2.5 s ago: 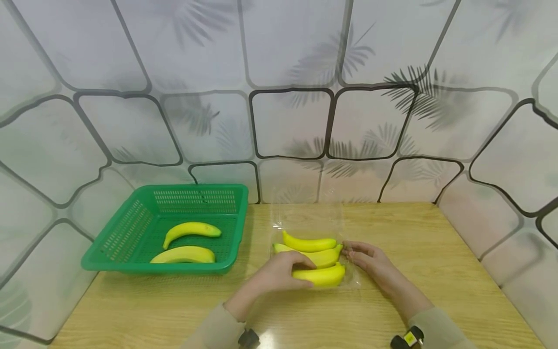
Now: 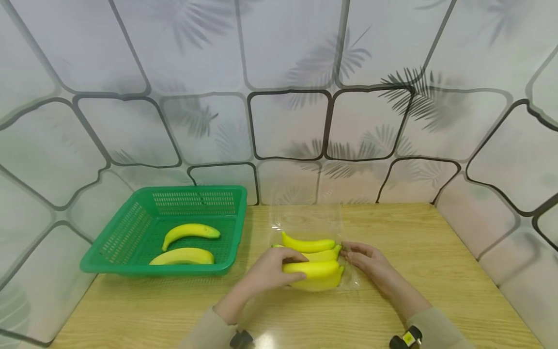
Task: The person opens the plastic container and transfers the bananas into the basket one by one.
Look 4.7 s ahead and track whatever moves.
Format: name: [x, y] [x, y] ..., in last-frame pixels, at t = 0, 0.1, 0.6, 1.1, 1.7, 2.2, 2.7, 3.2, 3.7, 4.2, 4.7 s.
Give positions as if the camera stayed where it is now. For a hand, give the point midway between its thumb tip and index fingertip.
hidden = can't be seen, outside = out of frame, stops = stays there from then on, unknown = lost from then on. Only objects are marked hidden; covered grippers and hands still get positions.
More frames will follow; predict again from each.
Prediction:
bright yellow banana: [311, 269] [310, 269] [302, 258] [291, 248] [273, 238] [257, 235] [239, 232] [225, 231] [211, 227] [203, 225] [199, 228]
left hand: [308, 269] [307, 268] [299, 259] [289, 250] [270, 239] [254, 236] [237, 235] [221, 234] [207, 231] [200, 229] [196, 230]

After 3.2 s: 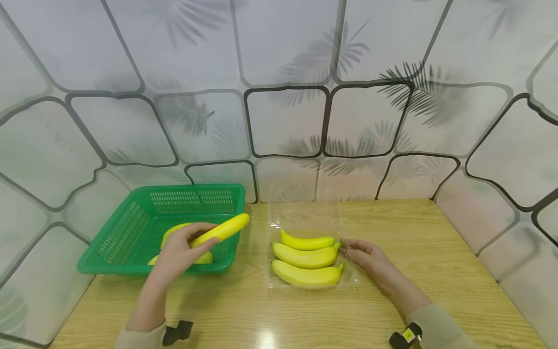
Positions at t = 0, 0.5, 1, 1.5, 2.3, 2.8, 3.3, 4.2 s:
bright yellow banana: [222, 231] [208, 227] [200, 225] [196, 228] [199, 232] [215, 236] stops
left hand: [219, 233] [205, 230] [199, 229] [194, 230] [195, 235] [196, 236] [196, 232] [205, 227]

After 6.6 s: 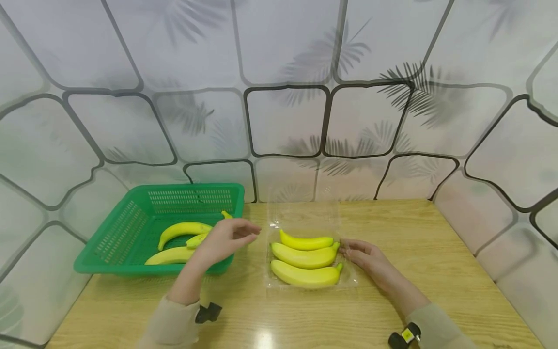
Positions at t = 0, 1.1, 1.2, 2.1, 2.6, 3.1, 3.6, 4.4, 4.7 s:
left hand: [258, 234] [279, 243] [280, 244] [294, 259] [302, 266] [306, 272] [303, 276] stops

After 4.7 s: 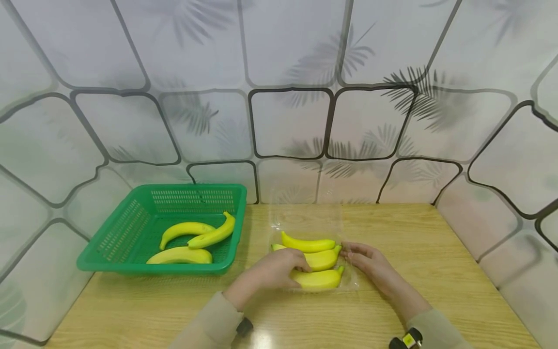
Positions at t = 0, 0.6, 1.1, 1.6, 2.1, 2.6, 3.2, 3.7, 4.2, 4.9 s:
large pale yellow banana: [309, 280] [309, 281] [311, 280] [311, 280] [311, 279] [309, 277] [311, 274] [311, 270] [306, 264] [297, 260]
left hand: [306, 280] [305, 279] [307, 278] [308, 279] [308, 278] [308, 276] [309, 273] [307, 268] [302, 264] [292, 259]

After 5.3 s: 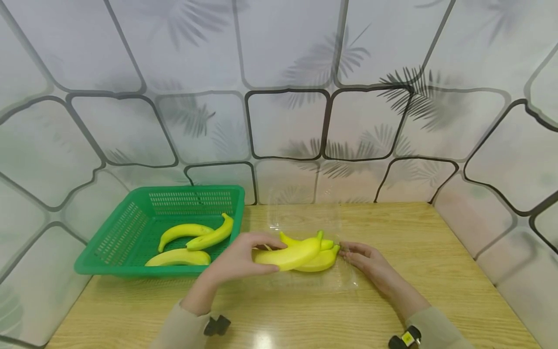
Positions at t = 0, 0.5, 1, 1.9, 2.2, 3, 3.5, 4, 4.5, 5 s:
large pale yellow banana: [287, 257] [273, 252] [257, 243] [234, 238] [228, 239] [211, 238] [204, 240] [202, 242] [197, 253] [197, 253]
left hand: [283, 258] [271, 251] [255, 244] [231, 238] [226, 239] [210, 238] [203, 240] [199, 243] [198, 242] [200, 238]

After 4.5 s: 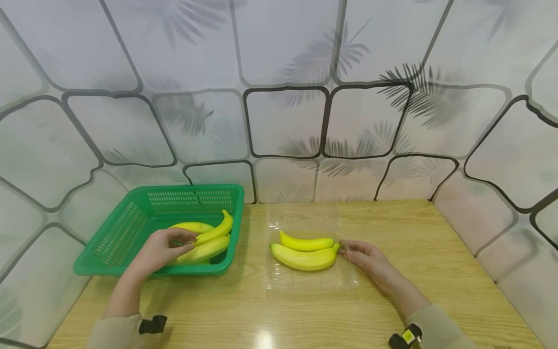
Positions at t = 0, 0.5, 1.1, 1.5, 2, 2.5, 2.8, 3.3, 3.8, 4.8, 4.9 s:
left hand: [198, 242] [199, 238] [209, 233] [226, 235] [250, 239] [271, 242] [278, 243] [285, 247] [295, 252] [303, 252] [304, 252]

